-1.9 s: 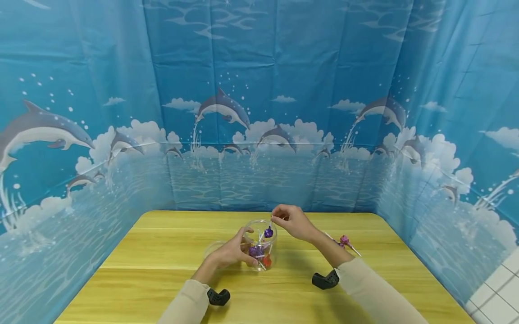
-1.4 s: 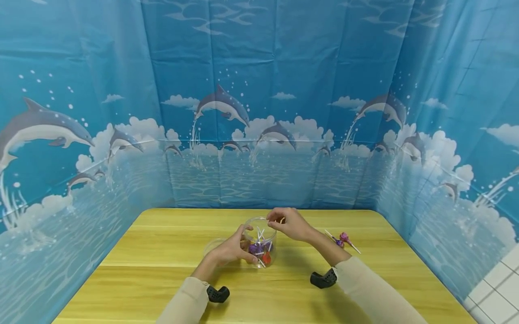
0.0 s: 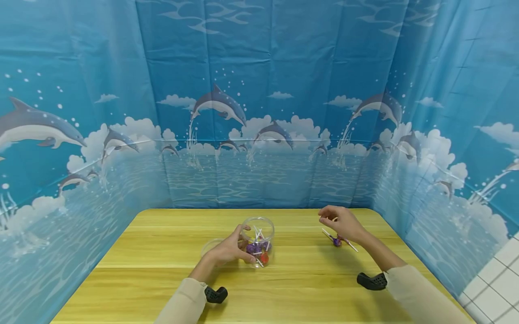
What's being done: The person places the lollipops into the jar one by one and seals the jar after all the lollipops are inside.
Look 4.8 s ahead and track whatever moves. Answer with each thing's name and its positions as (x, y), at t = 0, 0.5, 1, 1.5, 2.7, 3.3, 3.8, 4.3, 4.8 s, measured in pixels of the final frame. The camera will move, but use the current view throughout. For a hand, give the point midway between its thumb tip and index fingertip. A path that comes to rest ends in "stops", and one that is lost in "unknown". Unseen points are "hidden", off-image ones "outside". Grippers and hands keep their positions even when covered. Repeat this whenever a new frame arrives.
pink lollipop: (344, 239) (344, 239) (344, 239) (345, 239) (317, 217) (292, 214) (275, 213) (255, 221) hidden
right hand: (327, 218) (346, 226) (357, 243) (358, 243) (331, 220) (308, 218) (290, 217) (271, 223) (262, 224)

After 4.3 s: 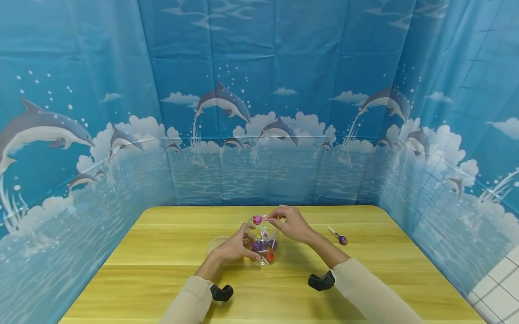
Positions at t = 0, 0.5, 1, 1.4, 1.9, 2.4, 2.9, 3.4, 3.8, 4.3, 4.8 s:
purple lollipop: (341, 238) (341, 238) (341, 238) (341, 238) (341, 238) (338, 237) (335, 236) (333, 235) (323, 232) (318, 227) (309, 222)
right hand: (276, 221) (267, 222) (277, 220) (296, 215) (320, 211) (333, 225) (336, 230) (331, 225) (333, 225) (331, 222) (326, 218)

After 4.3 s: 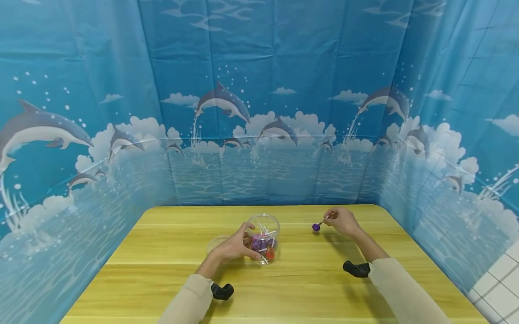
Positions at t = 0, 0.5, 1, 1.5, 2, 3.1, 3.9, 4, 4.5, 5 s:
purple lollipop: (318, 226) (310, 221) (301, 217) (287, 212) (274, 216) hidden hidden hidden hidden hidden
clear round jar lid: (219, 248) (219, 248) (219, 248) (219, 248) (219, 248) (219, 248) (219, 248) (219, 248) (222, 249) (228, 241)
left hand: (266, 241) (265, 242) (265, 241) (266, 241) (265, 241) (266, 242) (227, 243) (226, 247) (227, 249) (235, 237)
right hand: (331, 220) (326, 217) (319, 214) (307, 209) (291, 211) (274, 224) (271, 230) stops

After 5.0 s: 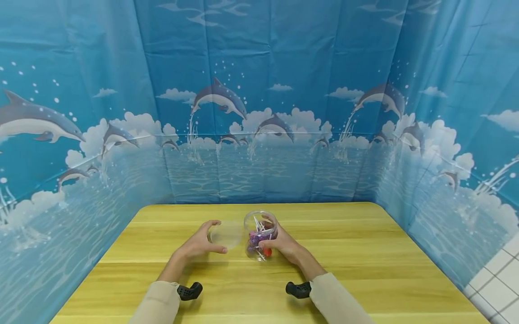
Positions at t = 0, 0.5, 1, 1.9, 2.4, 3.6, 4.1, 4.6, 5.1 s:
clear round jar lid: (225, 238) (230, 225) (250, 215) (263, 220) (263, 220) (263, 220) stops
left hand: (232, 234) (239, 220) (265, 213) (278, 218) (281, 223) (272, 214) (275, 218) (270, 217) (267, 216)

